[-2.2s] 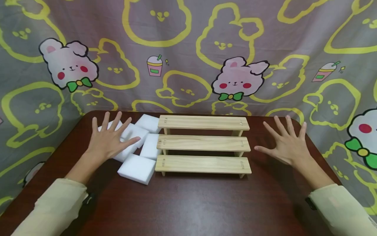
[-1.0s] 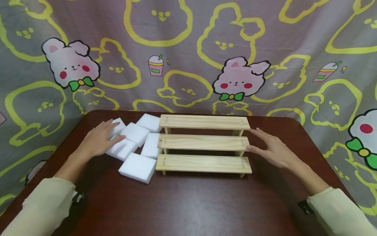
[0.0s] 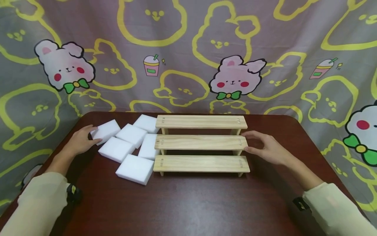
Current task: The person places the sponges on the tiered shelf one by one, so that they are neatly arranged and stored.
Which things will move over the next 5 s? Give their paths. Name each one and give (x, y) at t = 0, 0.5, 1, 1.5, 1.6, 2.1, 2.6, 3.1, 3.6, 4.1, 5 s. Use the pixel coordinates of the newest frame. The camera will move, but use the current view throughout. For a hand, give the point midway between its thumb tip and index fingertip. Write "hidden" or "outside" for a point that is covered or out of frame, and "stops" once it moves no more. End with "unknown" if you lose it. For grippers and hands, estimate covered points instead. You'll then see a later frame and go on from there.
white rectangular sponge: (105, 131) (106, 129) (107, 125) (110, 123) (112, 123) (119, 122) (126, 117) (135, 114) (153, 113) (168, 114) (192, 112)
left hand: (96, 135) (97, 132) (98, 128) (101, 127) (102, 127) (110, 127) (116, 123) (126, 119) (144, 118) (159, 117) (183, 115)

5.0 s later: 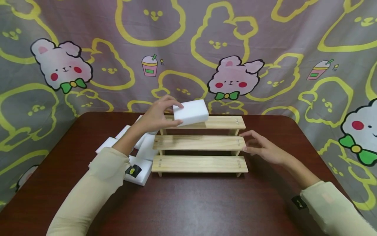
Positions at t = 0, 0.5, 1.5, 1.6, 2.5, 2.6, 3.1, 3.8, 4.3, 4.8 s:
white rectangular sponge: (191, 113) (204, 114) (218, 116) stops
left hand: (182, 116) (196, 117) (210, 119) (211, 119) (212, 118) (212, 118) (212, 118) (208, 115) (188, 115) (167, 117)

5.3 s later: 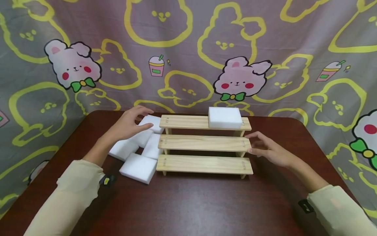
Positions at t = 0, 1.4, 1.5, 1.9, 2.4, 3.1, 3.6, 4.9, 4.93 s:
white rectangular sponge: (123, 149) (120, 147) (119, 146) (118, 146) (119, 146) (119, 146) (117, 142) (130, 128) (130, 128)
left hand: (153, 119) (112, 141) (112, 141) (112, 142) (113, 147) (112, 147) (110, 143) (122, 132) (123, 131)

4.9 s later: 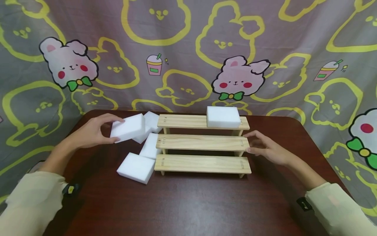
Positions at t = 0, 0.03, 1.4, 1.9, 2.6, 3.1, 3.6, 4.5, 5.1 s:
white rectangular sponge: (128, 128) (128, 128) (144, 117) (158, 116) (172, 115) (177, 113) (179, 114) (185, 115) (186, 116)
left hand: (120, 131) (120, 131) (138, 121) (151, 119) (165, 117) (170, 115) (173, 115) (178, 116) (180, 117)

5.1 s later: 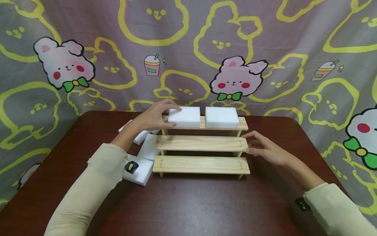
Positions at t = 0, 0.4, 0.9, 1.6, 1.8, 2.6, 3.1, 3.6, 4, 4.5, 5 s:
white rectangular sponge: (140, 137) (140, 137) (140, 137) (140, 137) (140, 137) (140, 137) (140, 137) (134, 132) (131, 136) stops
left hand: (178, 118) (178, 117) (178, 117) (178, 117) (178, 117) (151, 114) (135, 124) (129, 132) (123, 137) (119, 138) (119, 140)

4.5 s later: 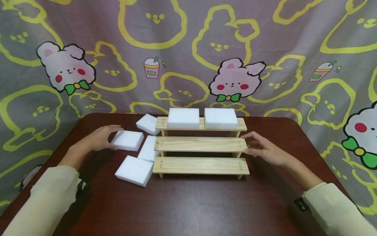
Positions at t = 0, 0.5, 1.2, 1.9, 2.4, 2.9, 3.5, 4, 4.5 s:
left hand: (119, 139) (119, 142) (118, 140) (119, 137) (121, 138) (120, 140) (121, 141) (122, 143) (126, 145)

